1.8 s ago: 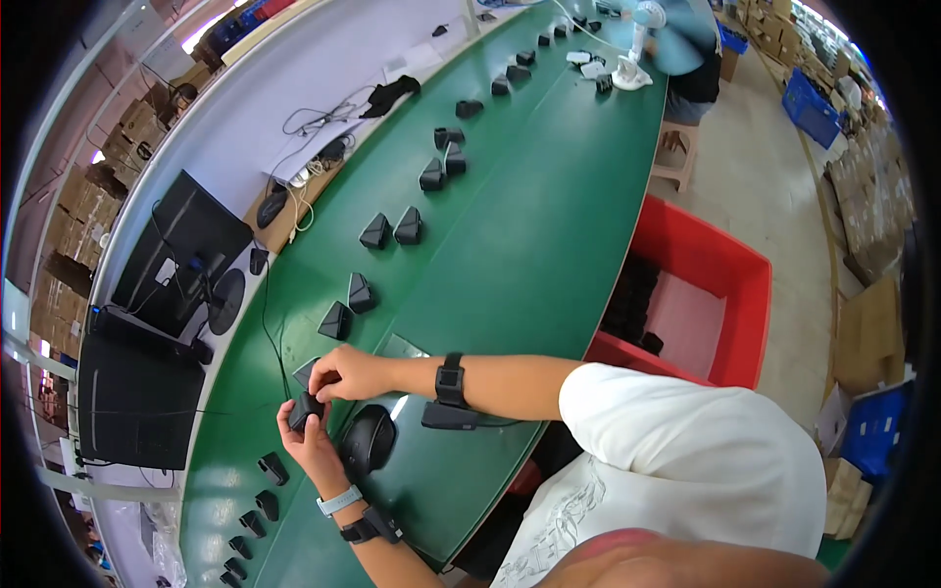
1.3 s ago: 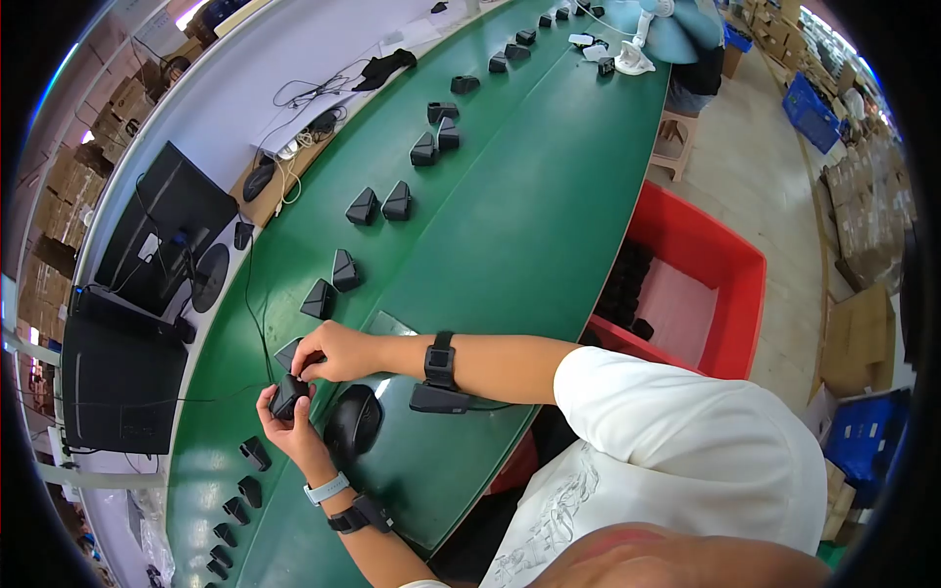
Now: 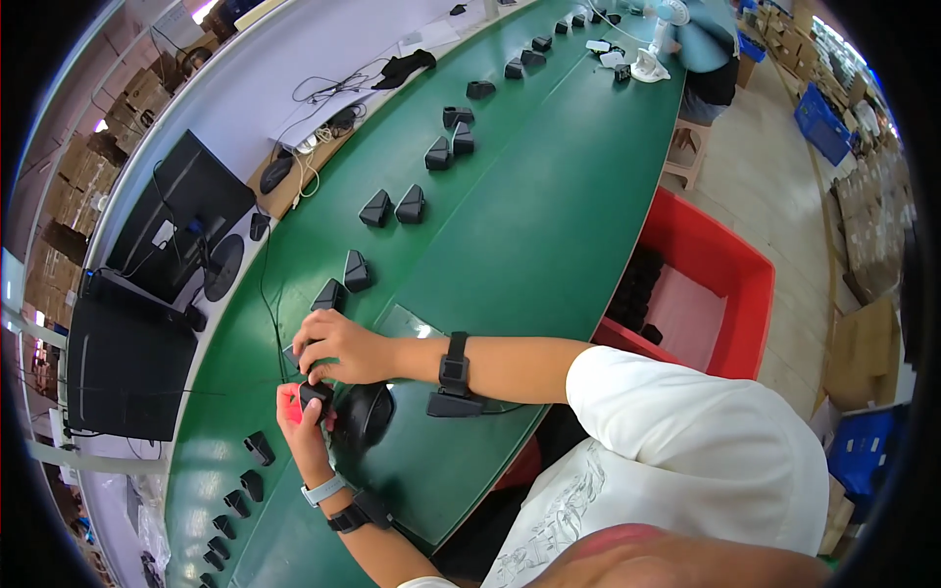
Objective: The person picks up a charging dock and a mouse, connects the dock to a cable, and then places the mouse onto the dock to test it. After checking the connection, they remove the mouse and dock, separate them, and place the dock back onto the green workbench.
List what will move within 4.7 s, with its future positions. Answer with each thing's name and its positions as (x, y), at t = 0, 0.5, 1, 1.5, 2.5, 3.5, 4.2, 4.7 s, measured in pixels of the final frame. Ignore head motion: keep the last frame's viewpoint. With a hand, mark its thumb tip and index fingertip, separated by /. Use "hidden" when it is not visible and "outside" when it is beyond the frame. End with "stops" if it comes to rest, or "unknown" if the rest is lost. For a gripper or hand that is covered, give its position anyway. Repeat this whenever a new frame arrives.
black wireless mouse: (365, 415) (346, 416) (303, 348) (288, 355) (321, 375) (375, 402) stops
black charging dock: (312, 400) (275, 400) (309, 377) (294, 387) (271, 383) (308, 374) stops
thin black cable: (281, 365) (234, 372) (258, 382) (258, 391) (231, 355) (290, 321) (298, 319) (307, 317)
left hand: (301, 386)/(302, 383) (256, 405)/(264, 388) (308, 381)/(288, 363) (305, 384)/(283, 366) (275, 386)/(264, 374) (308, 378)/(298, 369) (308, 378)/(303, 370) (329, 375)/(300, 364)
right hand: (313, 377)/(309, 357) (366, 417)/(327, 411) (305, 361)/(287, 331) (308, 378)/(283, 330) (342, 390)/(308, 359) (320, 377)/(308, 352) (321, 371)/(308, 358) (316, 352)/(321, 348)

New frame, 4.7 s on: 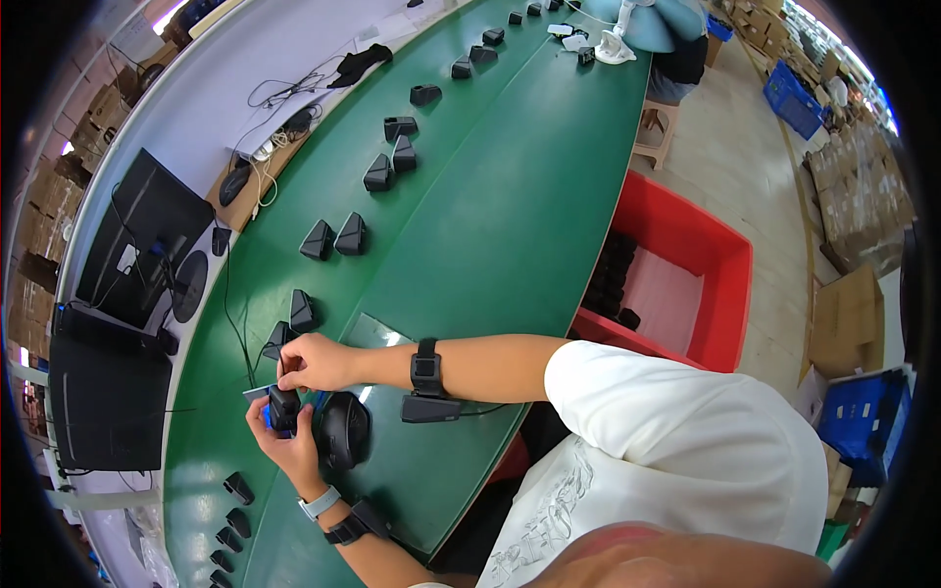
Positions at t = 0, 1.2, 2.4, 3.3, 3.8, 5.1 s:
black charging dock: (282, 410) (282, 422) (245, 468) stops
black charging dock: (257, 394) (257, 394) (257, 394) (249, 389) (274, 391) (296, 397)
thin black cable: (268, 350) (263, 355) (267, 362) (265, 349) (265, 349) (256, 367)
left hand: (297, 405)/(268, 398) (296, 424)/(272, 415) (274, 388)/(248, 368) (240, 385)/(244, 383) (267, 394)/(259, 378) (288, 396)/(279, 392)
right hand: (281, 384)/(286, 379) (294, 404)/(293, 399) (294, 388)/(299, 381) (285, 370)/(287, 365) (295, 381)/(293, 374) (292, 371)/(278, 350)

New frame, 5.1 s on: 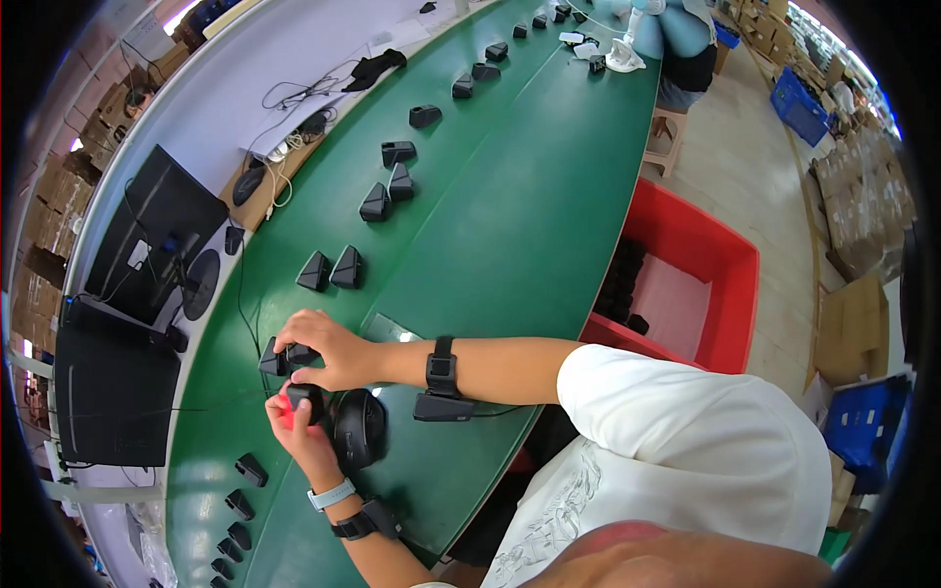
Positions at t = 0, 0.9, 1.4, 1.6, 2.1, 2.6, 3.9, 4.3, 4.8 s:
black wireless mouse: (359, 428) (294, 371) (288, 356) (284, 354) (288, 349) (280, 376) (363, 424) stops
black charging dock: (304, 401) (277, 418) (288, 386) (290, 386) (288, 389) (289, 400) (287, 402) (293, 397) (295, 397)
thin black cable: (265, 370) (246, 384) (237, 390) (244, 387) (235, 391) (249, 405) (269, 336) (277, 332) (276, 332)
left hand: (296, 401)/(287, 396) (273, 415)/(258, 393) (310, 390)/(274, 381) (312, 389)/(277, 381) (310, 390)/(271, 384) (316, 390)/(276, 379) (298, 384)/(287, 384) (311, 386)/(291, 385) (315, 386)/(292, 386)
right hand: (301, 376)/(288, 354) (301, 364)/(274, 353) (302, 358)/(283, 333) (296, 358)/(282, 330) (298, 348)/(285, 330) (310, 402)/(278, 348) (345, 400)/(336, 385) (305, 370)/(296, 367) (309, 371)/(296, 366)

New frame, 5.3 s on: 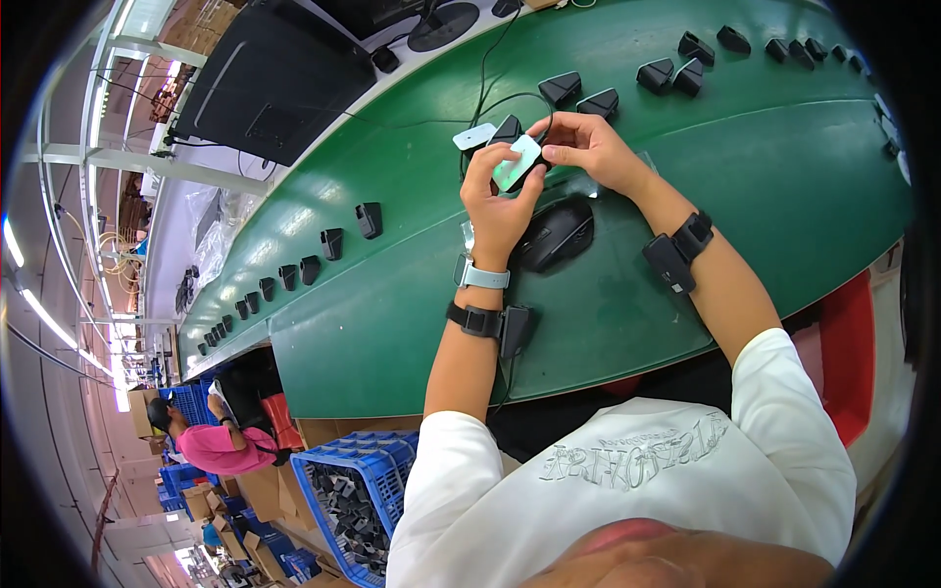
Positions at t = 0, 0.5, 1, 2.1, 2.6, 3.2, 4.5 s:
black charging dock: (519, 163) (529, 166) (446, 162) (418, 195) stops
black charging dock: (506, 129) (506, 129) (506, 129) (503, 140) (539, 162) (537, 163) (530, 167)
thin black cable: (537, 96) (530, 106) (538, 94) (539, 100) (540, 106) (534, 102) (515, 119)
left hand: (537, 169)/(515, 153) (549, 163)/(532, 143) (457, 158)/(433, 151) (485, 150)/(469, 118) (519, 185)/(493, 150) (528, 186)/(508, 152) (520, 171)/(500, 156)
right hand: (545, 150)/(530, 137) (542, 140)/(542, 144) (568, 99)/(564, 107) (549, 120)/(545, 127) (526, 142)/(530, 145) (526, 151)/(531, 147) (526, 173)/(534, 155)

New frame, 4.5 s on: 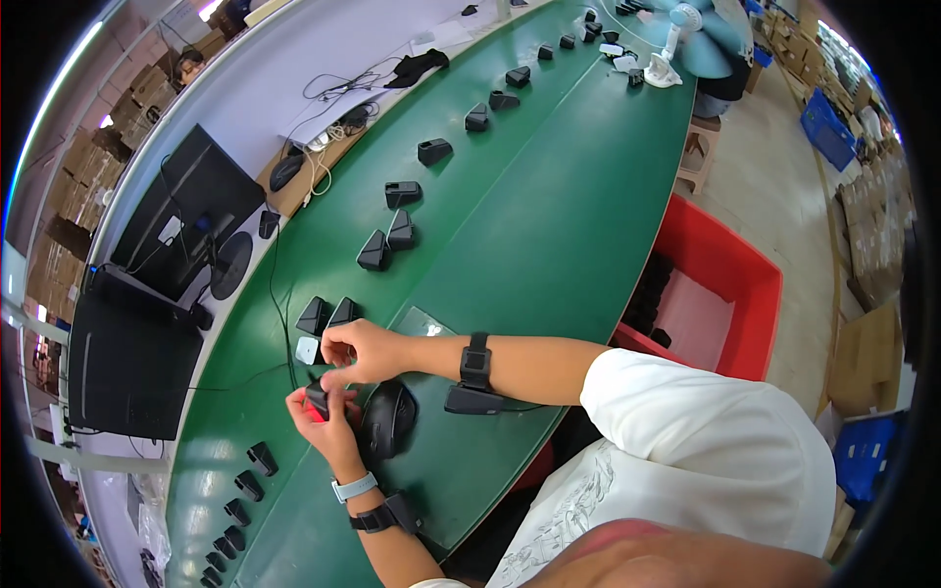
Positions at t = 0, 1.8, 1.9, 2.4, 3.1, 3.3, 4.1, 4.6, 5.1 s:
black wireless mouse: (387, 419) (303, 369) (302, 368) (330, 374) (375, 407) stops
black charging dock: (321, 398) (317, 390) (315, 390) (278, 400) (300, 396) (314, 392) (314, 386) (312, 400) (310, 393)
thin black cable: (301, 350) (272, 391) (274, 391) (235, 377) (264, 344) (280, 334) (296, 326) (307, 321) (314, 317)
left hand: (331, 387)/(311, 381) (327, 382)/(303, 363) (328, 382)/(305, 362) (288, 395)/(263, 390) (301, 393)/(288, 390) (317, 388)/(298, 385) (326, 384)/(305, 384) (342, 379)/(318, 379) (348, 374)/(306, 357)
right hand: (333, 389)/(332, 369) (332, 387)/(299, 340) (331, 388)/(298, 338) (356, 387)/(318, 363) (329, 393)/(319, 373) (327, 384)/(316, 369) (331, 378)/(313, 363) (334, 359)/(317, 355) (325, 346)/(328, 350)

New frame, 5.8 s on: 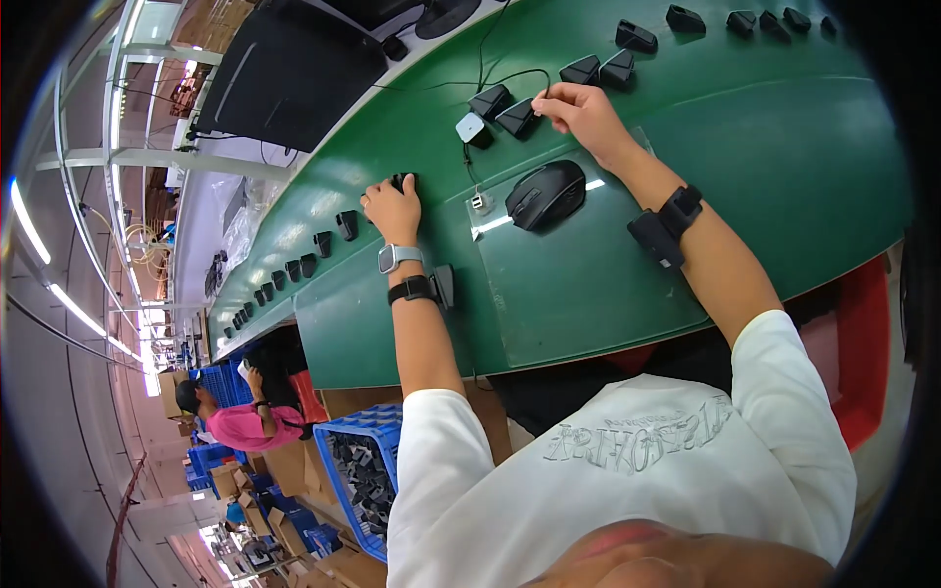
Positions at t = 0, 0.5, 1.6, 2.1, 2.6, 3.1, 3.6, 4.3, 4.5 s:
black wireless mouse: (545, 196) (545, 196) (545, 196) (545, 196) (525, 115) (527, 108) (511, 124) (540, 160) (536, 200)
black charging dock: (473, 131) (471, 135) (509, 162) (493, 149) (474, 135) (514, 136) (506, 154) (484, 137) (489, 145)
thin black cable: (534, 71) (528, 82) (533, 92) (505, 117) (415, 127) (445, 113) (456, 137) (425, 101) (454, 85)
left hand: (410, 178)/(390, 173) (469, 151)/(476, 118) (481, 133)/(505, 150) (462, 134)/(488, 135) (450, 139)/(462, 118) (522, 146)/(490, 123) (520, 152)/(507, 125) (487, 140)/(451, 124) (503, 142)/(480, 134)
right hand: (534, 106)/(533, 110) (530, 112)/(531, 120) (529, 137)/(531, 135) (538, 161)/(520, 139) (554, 138)/(523, 100) (542, 122)/(528, 82) (530, 152)/(517, 97) (564, 172)/(530, 142) (565, 205)/(529, 186)

